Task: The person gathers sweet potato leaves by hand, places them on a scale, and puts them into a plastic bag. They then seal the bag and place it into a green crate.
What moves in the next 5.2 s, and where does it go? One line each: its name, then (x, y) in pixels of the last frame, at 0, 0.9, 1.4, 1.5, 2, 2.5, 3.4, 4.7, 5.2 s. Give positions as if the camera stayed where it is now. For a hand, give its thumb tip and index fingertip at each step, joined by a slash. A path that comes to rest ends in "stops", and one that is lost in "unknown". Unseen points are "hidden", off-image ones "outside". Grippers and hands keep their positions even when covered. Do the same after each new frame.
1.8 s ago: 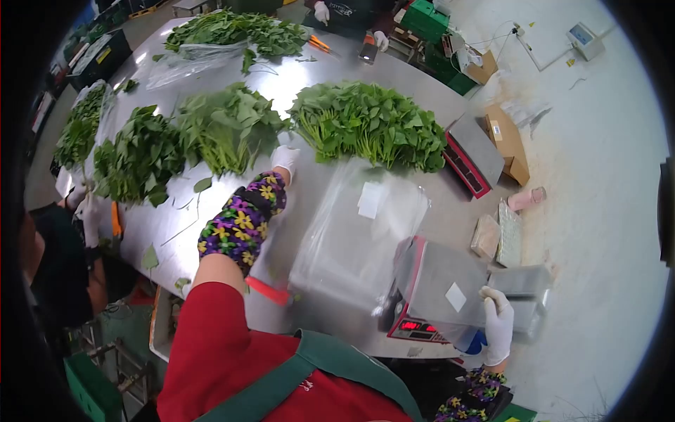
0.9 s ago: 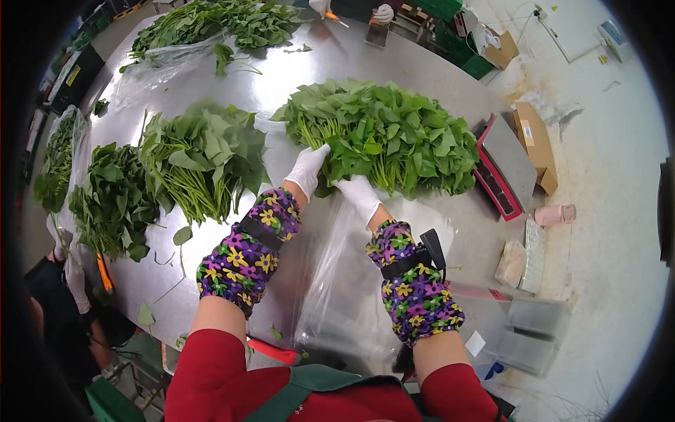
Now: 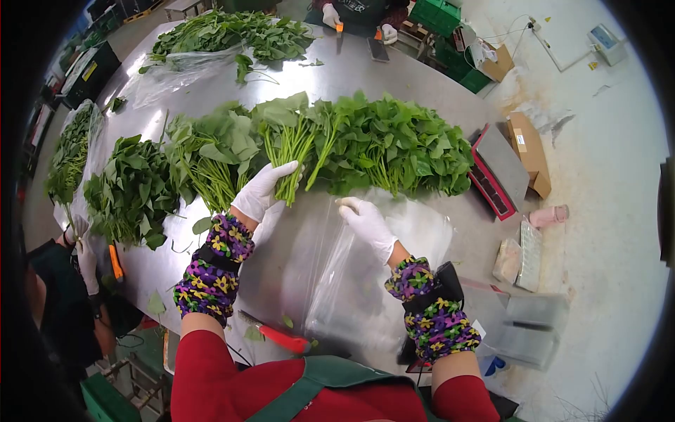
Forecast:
large bunch of sweet potato leaves: (289, 142) (315, 196) (387, 286) (415, 316) (477, 389) (502, 341) (481, 329) (481, 341) (481, 341)
single sweet potato leaf sprig: hidden hidden hidden hidden hidden hidden hidden (370, 294) (399, 319)
left hand: (295, 162)/(300, 164) (323, 240)/(332, 230) (369, 324)/(376, 299) (383, 349)/(393, 322) (457, 404)/(461, 382) (426, 322)/(421, 322) (358, 227)/(352, 221) (321, 245)/(336, 247) (371, 311)/(389, 310)
right hand: (339, 208)/(338, 199) (330, 246)/(323, 262) (377, 354)/(381, 335) (402, 353)/(387, 346) (465, 388)/(471, 378) (487, 341)/(502, 327) (457, 338)/(485, 302) (412, 335)/(416, 317) (388, 343)/(389, 323)

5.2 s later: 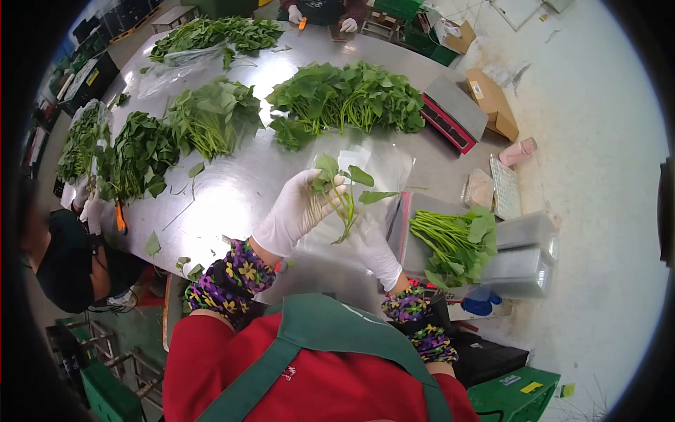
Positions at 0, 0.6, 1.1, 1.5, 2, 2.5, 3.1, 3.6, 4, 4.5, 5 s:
single sweet potato leaf sprig: (348, 192) (355, 192) (340, 198) (348, 193) (334, 198) (302, 228) (350, 197) (388, 206) (468, 246) hidden hidden
left hand: (315, 170)/(332, 172) (331, 206)/(332, 206) (331, 209)/(329, 207) (329, 210)/(329, 194) (323, 215)/(323, 203) (300, 241)/(294, 237) (172, 271)/(163, 267) (345, 237)/(344, 233) (431, 252)/(439, 238) (321, 220)/(321, 211) (217, 140)/(207, 145)
right hand: (348, 231)/(346, 209) (355, 229)/(344, 226) (348, 234)/(342, 229) (356, 229)/(345, 228) (344, 236)/(336, 237) (325, 251)/(318, 251) (343, 242)/(336, 236) (390, 266)/(392, 250) (472, 262)/(477, 248) (455, 239)/(459, 223) (423, 229)/(422, 219)

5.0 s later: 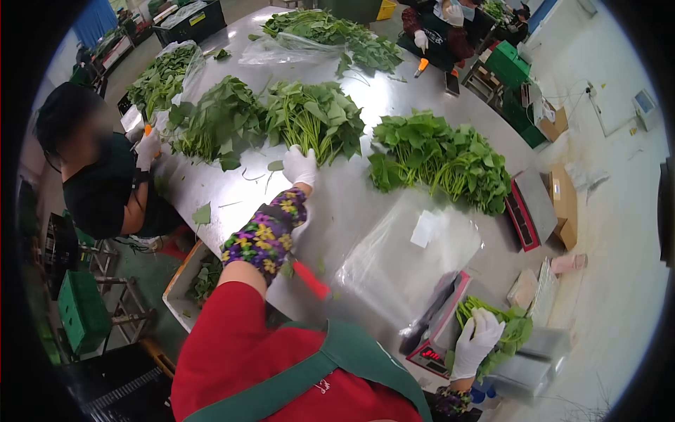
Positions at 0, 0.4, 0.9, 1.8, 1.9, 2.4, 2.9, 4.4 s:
small bunch of sweet potato leaves: (295, 118) (297, 112) (271, 107) (260, 113) (258, 115) (443, 250) (468, 387) (504, 353)
left hand: (311, 149)/(299, 149) (313, 140)/(294, 140) (279, 133)/(273, 131) (274, 143)/(273, 143) (272, 146)/(272, 147) (385, 278)/(384, 276) (435, 364)/(446, 351) (463, 321)/(489, 300)
right hand: (472, 322)/(476, 313) (454, 322)/(457, 314) (442, 315)/(444, 307) (432, 320)/(434, 313) (428, 319)/(431, 312) (380, 324)/(375, 308) (441, 372)/(457, 356) (498, 394)/(498, 391)

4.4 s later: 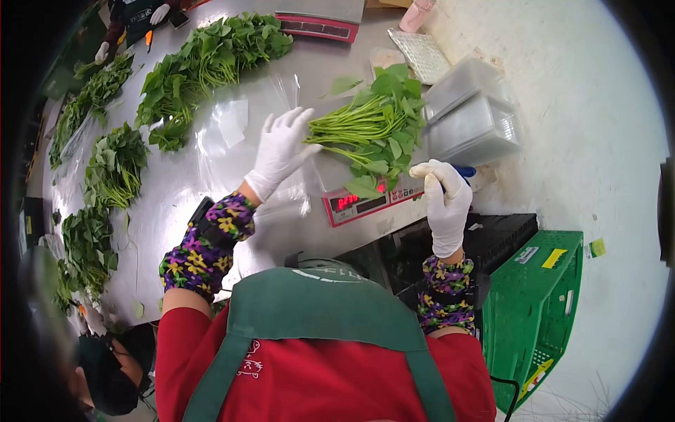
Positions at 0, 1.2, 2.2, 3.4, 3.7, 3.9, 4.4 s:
leafy bunch of sweet potato stems: hidden (105, 185) (94, 179) (199, 163) (210, 173) (208, 180) (215, 185)
left hand: (315, 150)/(309, 109) (122, 187)/(117, 201) (108, 183)/(109, 182) (195, 196)/(212, 186) (218, 197)/(228, 187) (230, 199)/(236, 188) (236, 201)/(247, 194)
right hand: (426, 175)/(420, 172) (229, 189)/(225, 189) (232, 208)/(228, 204) (213, 188)/(227, 186) (224, 191)/(241, 187) (234, 185)/(242, 178) (236, 206)/(236, 201)

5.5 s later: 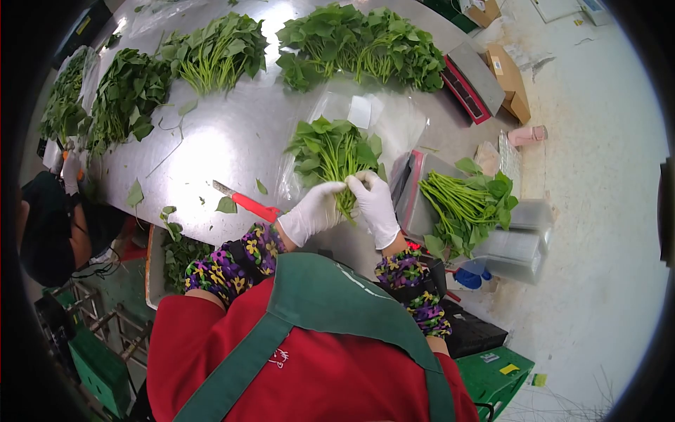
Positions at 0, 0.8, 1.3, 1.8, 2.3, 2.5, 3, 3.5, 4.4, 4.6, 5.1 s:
leafy bunch of sweet potato stems: (336, 158) (312, 139) (267, 122) (252, 125) (290, 140) (297, 139) (291, 136) (279, 139) (279, 136) (297, 125) (282, 119)
left hand: (345, 183)/(358, 180) (327, 180)/(339, 175) (315, 141)/(317, 132) (310, 151)/(314, 145) (324, 157)/(333, 153) (326, 151)/(334, 149) (332, 148)/(334, 144) (328, 143)/(330, 146) (318, 137)/(325, 144) (335, 152)/(345, 158) (333, 142)/(335, 140)
right hand: (349, 178)/(349, 183) (276, 238)/(275, 221) (336, 194)/(334, 183) (335, 210)/(337, 207) (338, 211)/(339, 211) (338, 202)/(341, 202) (345, 202)/(339, 212) (348, 192)/(352, 186) (338, 222)/(344, 216) (302, 215)/(305, 192) (341, 208)/(341, 211)

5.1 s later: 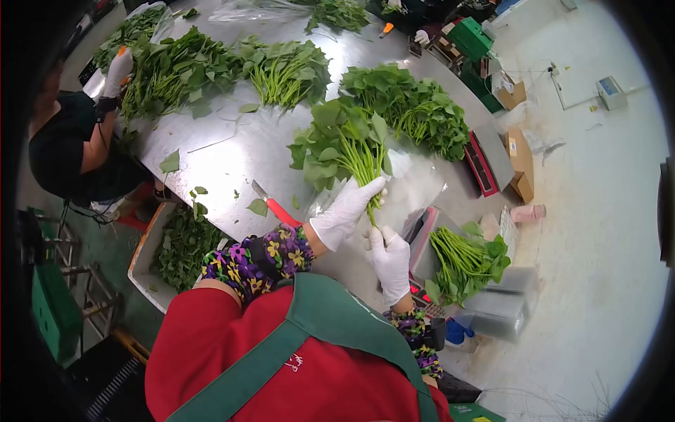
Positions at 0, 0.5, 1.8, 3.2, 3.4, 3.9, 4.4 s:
leafy bunch of sweet potato stems: (346, 148) (362, 172) (406, 186) (402, 178) (405, 174) (398, 187) (433, 227)
left hand: (382, 177)/(381, 176) (395, 204)/(392, 202) (391, 240)/(389, 230) (389, 224)/(383, 208) (390, 222)/(384, 206) (382, 239)/(385, 226) (373, 258)/(384, 235)
right hand: (372, 232)/(370, 235) (374, 229)/(370, 235) (399, 226)/(401, 207) (388, 226)/(396, 226) (390, 222)/(397, 222) (284, 197)/(275, 171) (393, 274)/(399, 216)

